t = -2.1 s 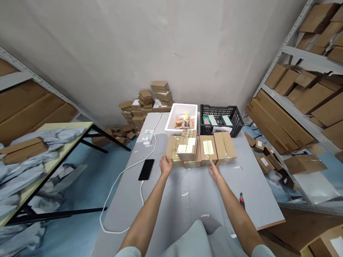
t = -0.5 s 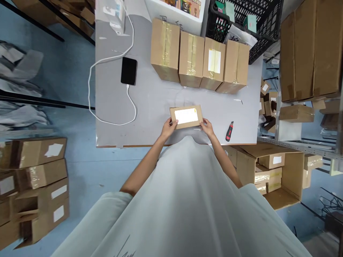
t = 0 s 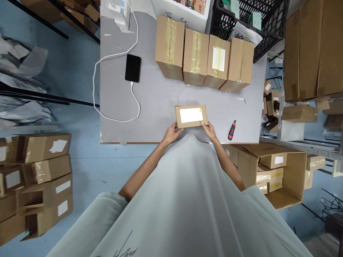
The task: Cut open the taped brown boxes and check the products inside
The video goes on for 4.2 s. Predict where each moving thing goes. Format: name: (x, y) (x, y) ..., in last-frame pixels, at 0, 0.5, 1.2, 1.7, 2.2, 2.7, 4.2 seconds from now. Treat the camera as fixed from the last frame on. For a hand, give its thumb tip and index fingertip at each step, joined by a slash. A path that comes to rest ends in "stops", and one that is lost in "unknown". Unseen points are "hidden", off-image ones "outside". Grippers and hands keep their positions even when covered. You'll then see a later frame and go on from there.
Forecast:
small taped brown box with labels and handwriting: (191, 116) (191, 120) (191, 124) (190, 123) (189, 121) (189, 119) (197, 122)
left hand: (183, 129)/(181, 121) (177, 121)/(176, 120) (179, 131)/(176, 121) (178, 124)/(177, 122) (175, 127)/(175, 123) (176, 129)/(176, 125) (187, 120)/(185, 120)
right hand: (201, 122)/(201, 119) (204, 121)/(204, 124) (201, 131)/(202, 124) (203, 125)/(202, 123) (204, 126)/(204, 124) (202, 128)/(202, 125) (206, 124)/(206, 120)

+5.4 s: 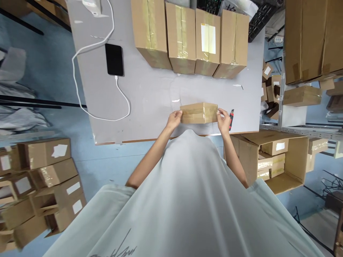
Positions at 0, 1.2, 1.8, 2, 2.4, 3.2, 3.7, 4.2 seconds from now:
small taped brown box with labels and handwriting: (199, 113) (185, 116) (192, 116) (187, 117) (185, 119) (199, 119) (190, 121) (190, 121)
large taped brown box: (151, 30) (151, 30) (151, 30) (151, 30) (151, 30) (151, 30) (151, 30) (147, 24)
left hand: (184, 110)/(184, 113) (169, 114)/(171, 118) (181, 116)/(179, 114) (175, 118)/(173, 113) (173, 117)/(172, 115) (187, 119)/(186, 117) (165, 100)/(161, 99) (143, 34)/(127, 28)
right hand: (216, 110)/(215, 109) (198, 119)/(194, 116) (199, 118)/(200, 115) (196, 118)/(196, 118) (192, 121)/(189, 119) (214, 119)/(213, 116) (213, 102)/(221, 99) (233, 57)/(241, 63)

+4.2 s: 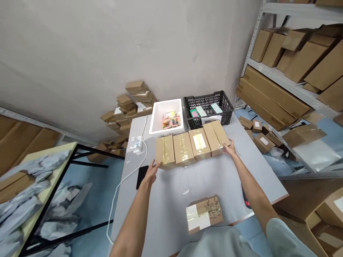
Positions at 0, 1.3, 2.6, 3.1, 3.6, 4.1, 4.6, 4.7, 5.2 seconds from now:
small taped brown box with labels and handwriting: (204, 214) (204, 214) (208, 211) (209, 209) (208, 210) (210, 208) (211, 209) (212, 208) (228, 200)
red and black utility knife: (246, 199) (254, 189) (186, 235) (178, 247) (197, 236) (235, 216) (238, 208) (238, 209) (242, 202)
large taped brown box: (165, 152) (190, 151) stops
taped brown box: (183, 149) (206, 143) stops
taped brown box with white label: (200, 143) (220, 136) stops
taped brown box: (217, 137) (235, 129) stops
right hand: (220, 141)/(229, 139) (244, 183)/(249, 179) (201, 219)/(206, 213) (200, 221)/(206, 213) (206, 214)/(211, 210) (237, 199)/(240, 197) (233, 198)/(235, 201) (233, 198)/(234, 201) (237, 191)/(239, 192)

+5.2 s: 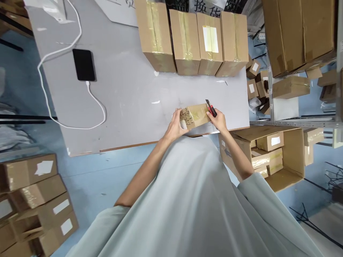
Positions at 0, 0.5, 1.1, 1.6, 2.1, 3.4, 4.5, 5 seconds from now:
small taped brown box with labels and handwriting: (195, 116) (185, 119) (189, 111) stops
red and black utility knife: (211, 109) (199, 109) (190, 118) (183, 119) (184, 121) hidden hidden (182, 124)
left hand: (194, 130)/(183, 107) (174, 115)/(173, 113) (176, 110)/(176, 109) stops
right hand: (207, 112)/(209, 114) (195, 115)/(198, 115) (191, 120)/(188, 111) (185, 122)/(181, 114) (187, 125)/(185, 117) unknown

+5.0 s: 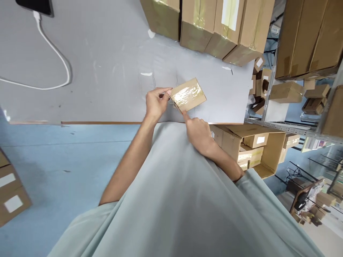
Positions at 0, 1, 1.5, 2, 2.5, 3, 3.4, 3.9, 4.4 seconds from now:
small taped brown box with labels and handwriting: (189, 94) (192, 96) (192, 94) (193, 97) (194, 97) (193, 99) (193, 99) (186, 103) (180, 103)
red and black utility knife: (180, 109) (205, 99) (202, 93) (207, 103) (210, 108) (208, 92) (207, 91) (213, 99) (205, 100)
right hand: (189, 123)/(184, 110) (206, 102)/(204, 91) (200, 102)/(202, 85) (210, 112)/(209, 100) (211, 113)/(212, 102) (206, 100)/(204, 100) (206, 98)/(204, 99) (206, 100)/(207, 104) (196, 107)/(200, 108)

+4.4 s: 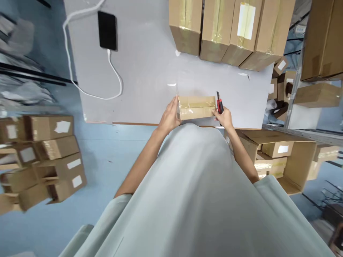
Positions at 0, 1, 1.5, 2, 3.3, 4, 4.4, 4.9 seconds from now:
small taped brown box with labels and handwriting: (197, 108) (203, 110) (204, 109) (204, 110) (207, 111) stops
red and black utility knife: (220, 104) (199, 111) (197, 111) (234, 111) (220, 111) (203, 117) (199, 117) (200, 122)
left hand: (188, 120)/(177, 95) (197, 123)/(191, 100) (196, 122)/(191, 101) (194, 120)/(190, 100) unknown
right hand: (211, 111)/(215, 112) (199, 114)/(198, 111) (198, 113)/(198, 110) (239, 112)/(238, 112) (215, 113)/(219, 108) (207, 123)/(202, 112) (206, 123)/(200, 111) (206, 131)/(201, 118)

